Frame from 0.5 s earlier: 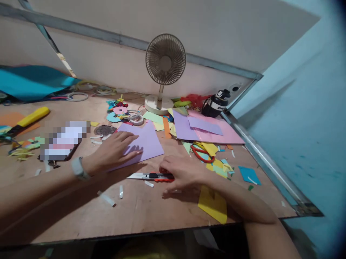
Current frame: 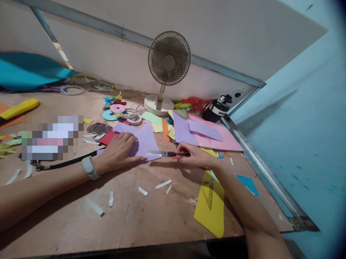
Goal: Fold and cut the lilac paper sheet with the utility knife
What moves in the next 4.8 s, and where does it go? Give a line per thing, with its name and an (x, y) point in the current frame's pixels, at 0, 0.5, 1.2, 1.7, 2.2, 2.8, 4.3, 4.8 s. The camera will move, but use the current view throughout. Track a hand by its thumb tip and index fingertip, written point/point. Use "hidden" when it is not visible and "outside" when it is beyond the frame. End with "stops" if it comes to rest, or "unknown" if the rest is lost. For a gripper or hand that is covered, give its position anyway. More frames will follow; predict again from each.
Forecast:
lilac paper sheet: (139, 145) (141, 144) (141, 145) (142, 142) (145, 141) (146, 140) (143, 142) (146, 140)
orange utility knife: (172, 154) (173, 145) (174, 147) (176, 155) (175, 155) (174, 156) (166, 162) (170, 160)
left hand: (145, 159)/(136, 146) (146, 165)/(138, 145) (145, 166)/(139, 144) (144, 164)/(153, 153) (142, 164)/(154, 153) (141, 165)/(154, 153) (144, 165)/(154, 152) (148, 163)/(157, 153)
right hand: (178, 161)/(178, 157) (173, 146)/(177, 148) (173, 148)/(177, 150) (172, 156)/(180, 157) (172, 160)/(168, 153) (175, 159)/(168, 154) (166, 165)/(163, 161) (171, 165)/(168, 160)

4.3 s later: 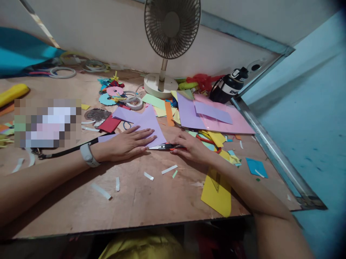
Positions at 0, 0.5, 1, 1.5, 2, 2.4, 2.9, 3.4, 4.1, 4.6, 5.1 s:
lilac paper sheet: (145, 127) (148, 125) (148, 135) stops
orange utility knife: (171, 147) (175, 146) (174, 147) (170, 150) (163, 151) (158, 154) (151, 157) (142, 159) (135, 162) (130, 164) (127, 166)
left hand: (147, 150)/(158, 137) (152, 149)/(161, 138) (136, 145)/(148, 135) stops
right hand: (171, 151)/(168, 146) (176, 150)/(173, 145) (174, 150)/(172, 145) (172, 152)/(168, 146) (168, 154)/(163, 148) (165, 155)/(160, 149) (159, 157)/(154, 152) (155, 159)/(150, 155) (150, 162)/(146, 157) (147, 164)/(143, 158) (144, 165)/(140, 159)

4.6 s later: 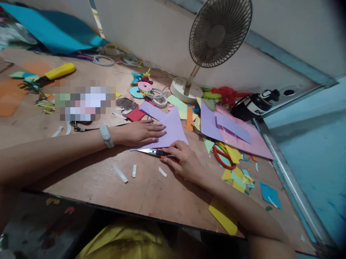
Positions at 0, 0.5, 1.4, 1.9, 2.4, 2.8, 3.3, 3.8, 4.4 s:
lilac paper sheet: (167, 133) (167, 133) (170, 135) (168, 139) (168, 135) (166, 135) (169, 141) (170, 138) (172, 135)
orange utility knife: (162, 153) (159, 154) (204, 127) (208, 130) stops
lilac paper piece: hidden hidden hidden hidden (173, 160) (205, 114) (216, 121) stops
left hand: (157, 140)/(167, 134) (157, 140)/(167, 134) (155, 152)/(170, 138) (154, 155)/(171, 135) (157, 149)/(176, 143) (156, 163)/(172, 125) (158, 162)/(169, 138) (159, 152)/(179, 139) (155, 133)/(160, 128)
right hand: (163, 159)/(160, 152) (160, 159)/(157, 153) (200, 129)/(202, 123) (174, 148)/(178, 142) (173, 152)/(175, 146) (218, 117)/(221, 120) (182, 151)/(182, 124) (183, 144)/(171, 141) (183, 154)/(178, 137)

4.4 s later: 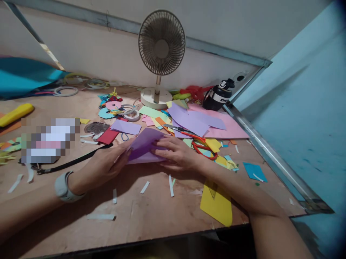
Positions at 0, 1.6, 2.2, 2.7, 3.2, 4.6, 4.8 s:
lilac paper sheet: (145, 147) (146, 157) (148, 157) (147, 157) (147, 157) (146, 154) (146, 153)
right hand: (162, 163)/(151, 149) (170, 157)/(177, 169) (168, 156)/(170, 157) (170, 154)/(169, 154) (170, 154)/(170, 154) (176, 151)/(176, 151) (156, 180)/(155, 157)

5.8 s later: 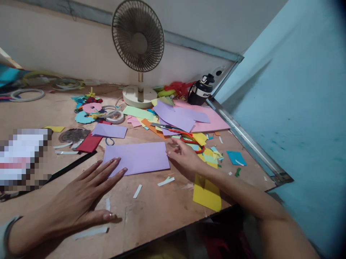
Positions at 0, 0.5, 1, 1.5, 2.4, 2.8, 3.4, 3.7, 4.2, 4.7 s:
lilac paper sheet: (136, 158) (136, 158) (127, 164) (128, 168) (129, 171) (129, 170) (128, 171) (129, 170) (129, 166) (128, 166)
left hand: (114, 217)/(126, 172) (117, 216)/(126, 172) (140, 154)/(137, 142) (143, 157)/(140, 153) (144, 153)/(136, 158) (145, 154)/(139, 156) (142, 150)/(141, 149) (137, 161)/(144, 160) (140, 176)/(145, 158) (140, 179)/(146, 159)
right hand: (167, 152)/(168, 140) (161, 149)/(162, 138) (156, 153)/(157, 154) (154, 152)/(155, 157) (155, 152)/(155, 156) (155, 158)/(150, 155) (152, 165)/(147, 162) (153, 163)/(148, 161) (143, 179)/(146, 158) (154, 172)/(148, 161)

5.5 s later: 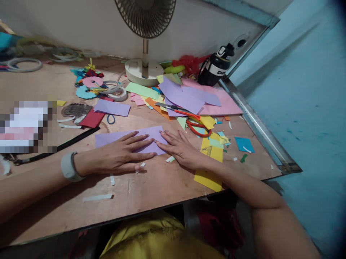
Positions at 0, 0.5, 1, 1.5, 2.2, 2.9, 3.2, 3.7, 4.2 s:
lilac paper sheet: (131, 144) (131, 145) (129, 142) (127, 135) stops
orange utility knife: (178, 109) (178, 109) (178, 109) (176, 110) (173, 115) (183, 123) (181, 124) (180, 125) (174, 133)
left hand: (140, 166)/(158, 156) (103, 190)/(124, 166) (77, 195)/(103, 166) (137, 153)/(138, 122) unknown
right hand: (168, 152)/(154, 144) (171, 150)/(154, 143) (165, 145)/(152, 138) (180, 113)/(178, 110) (175, 117)/(172, 113) (183, 126)/(180, 123) (181, 127)/(178, 124) (180, 129)/(176, 124) (174, 137)/(171, 132)

